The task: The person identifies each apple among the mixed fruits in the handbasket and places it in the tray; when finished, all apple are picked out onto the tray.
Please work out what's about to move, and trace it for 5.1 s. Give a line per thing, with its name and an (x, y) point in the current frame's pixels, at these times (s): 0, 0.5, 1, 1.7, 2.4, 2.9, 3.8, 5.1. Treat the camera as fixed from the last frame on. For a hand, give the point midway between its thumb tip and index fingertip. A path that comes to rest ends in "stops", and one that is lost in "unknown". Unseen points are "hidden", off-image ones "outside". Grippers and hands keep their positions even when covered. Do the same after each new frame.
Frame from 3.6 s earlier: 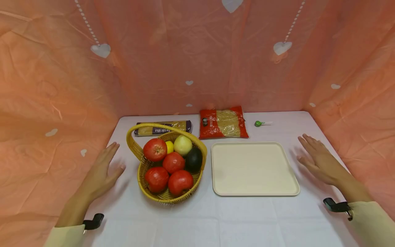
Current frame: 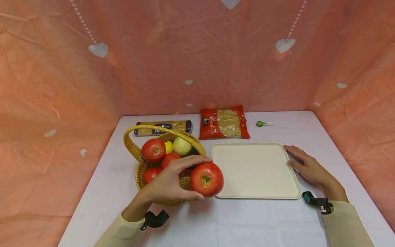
red apple: (207, 179) (238, 178) (263, 168) (272, 154) stops
red apple: (152, 177) (152, 177) (152, 177) (152, 177) (152, 177) (152, 177) (152, 177) (167, 186)
left hand: (206, 179) (239, 178) (264, 166) (272, 153) (271, 151) (275, 170) (199, 189) (170, 183)

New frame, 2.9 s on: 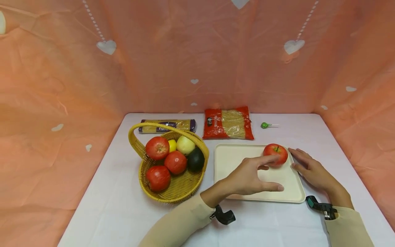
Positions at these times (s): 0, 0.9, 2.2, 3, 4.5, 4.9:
red apple: (158, 178) (158, 178) (170, 184) (167, 182) (212, 189) (248, 187)
left hand: (279, 173) (201, 189) (172, 181) (169, 181) (212, 188) (248, 187)

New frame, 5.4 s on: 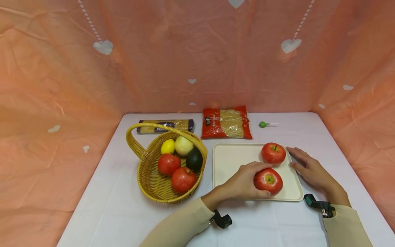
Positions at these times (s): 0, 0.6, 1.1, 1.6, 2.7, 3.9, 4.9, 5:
red apple: (268, 181) (284, 180) stops
red apple: (183, 180) (183, 180) (183, 180) (183, 180) (183, 180) (184, 177) (218, 188) (223, 188)
left hand: (270, 180) (284, 178) (277, 179) (251, 185) (177, 175) (185, 176) (216, 189) (221, 188)

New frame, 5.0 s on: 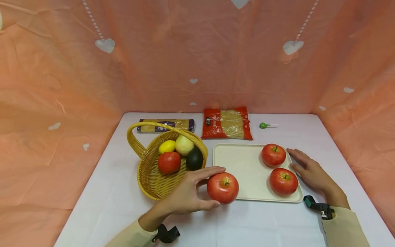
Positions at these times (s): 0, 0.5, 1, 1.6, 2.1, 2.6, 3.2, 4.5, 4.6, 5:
red apple: (223, 188) (240, 171) (249, 155) stops
red apple: (169, 163) (169, 163) (169, 163) (169, 163) (169, 163) (169, 163) (169, 163) (176, 172) stops
left hand: (221, 188) (239, 170) (248, 153) (249, 150) (249, 153) (233, 182) (166, 166) (177, 170) (176, 172) (174, 172)

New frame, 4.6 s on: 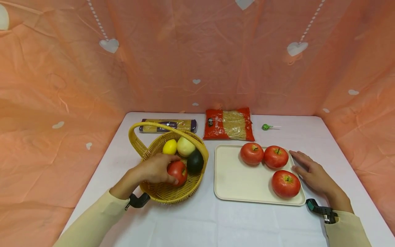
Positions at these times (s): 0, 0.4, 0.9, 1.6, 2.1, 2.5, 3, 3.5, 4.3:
red apple: (177, 172) (175, 172) (176, 171) (214, 190) (240, 184) (251, 180) (256, 181) stops
left hand: (177, 172) (175, 172) (175, 171) (211, 190) (237, 182) (249, 179) (255, 180) (252, 178) (132, 134)
right hand: (287, 159) (288, 159) (287, 159) (287, 159) (287, 159) (288, 159) (288, 159) (287, 159) (323, 129)

